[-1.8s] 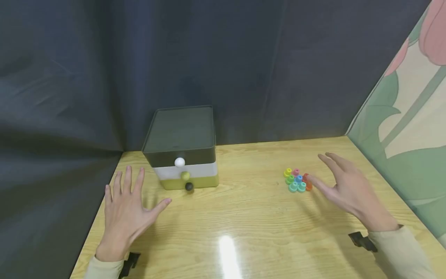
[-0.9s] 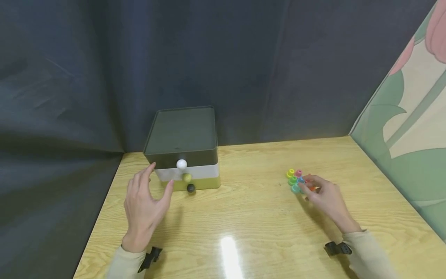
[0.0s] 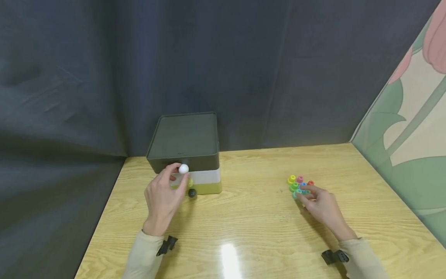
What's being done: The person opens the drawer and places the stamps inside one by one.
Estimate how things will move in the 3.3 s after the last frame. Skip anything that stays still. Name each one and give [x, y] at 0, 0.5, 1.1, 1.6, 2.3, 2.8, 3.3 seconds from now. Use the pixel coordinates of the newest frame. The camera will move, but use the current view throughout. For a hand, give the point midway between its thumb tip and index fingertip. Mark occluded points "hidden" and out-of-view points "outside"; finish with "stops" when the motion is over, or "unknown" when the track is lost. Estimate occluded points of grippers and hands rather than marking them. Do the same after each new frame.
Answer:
dark green drawer with white knob: [185, 162] [184, 163] [183, 168] [184, 174] [182, 185] [181, 190] [181, 194]
teal stamp: [296, 195] [297, 195] [296, 196] [298, 192] [296, 185] [294, 179] [285, 171]
left hand: [189, 170] [188, 171] [188, 176] [187, 183] [186, 194] [184, 200] [185, 203]
right hand: [303, 192] [302, 194] [302, 194] [306, 189] [304, 183] [301, 177] [293, 171]

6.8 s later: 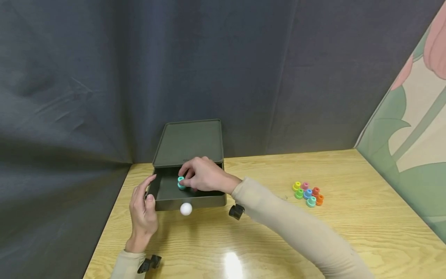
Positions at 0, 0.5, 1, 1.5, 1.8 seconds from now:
right hand: [184, 182] [182, 180] [186, 173] [207, 167] [220, 163]

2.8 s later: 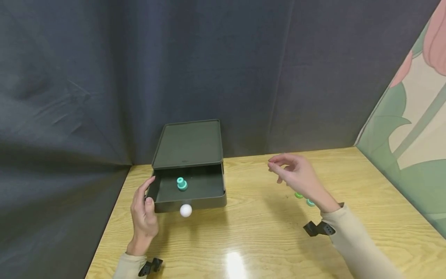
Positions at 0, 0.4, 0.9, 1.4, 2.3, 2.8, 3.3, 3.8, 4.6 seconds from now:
teal stamp: [310, 203] [310, 203] [310, 203] [310, 203] [312, 202] [314, 199] [313, 192] [303, 181] [285, 172]
right hand: [273, 165] [294, 172] [315, 189] [318, 198] [317, 201] [321, 197] [320, 189] [311, 179] [293, 171]

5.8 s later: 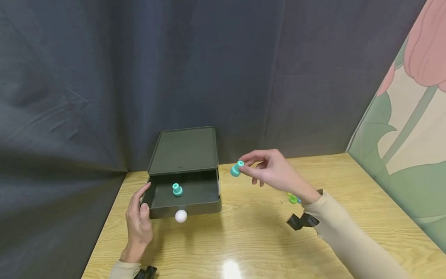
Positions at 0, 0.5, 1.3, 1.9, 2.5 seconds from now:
teal stamp: [237, 169] [205, 172] [192, 185] stops
right hand: [244, 169] [212, 172] [196, 184] [193, 186] [202, 177]

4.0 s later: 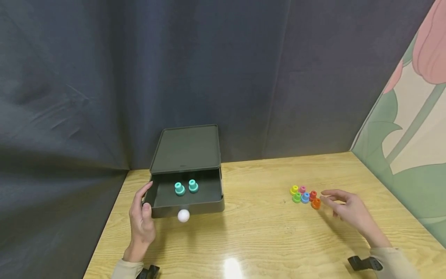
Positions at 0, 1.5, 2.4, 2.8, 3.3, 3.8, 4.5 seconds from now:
orange stamp: [316, 204] [316, 203] [316, 203] [314, 197] [304, 190] [290, 180] [264, 172]
right hand: [326, 196] [323, 202] [324, 200] [320, 194] [310, 188] [297, 179] [271, 172]

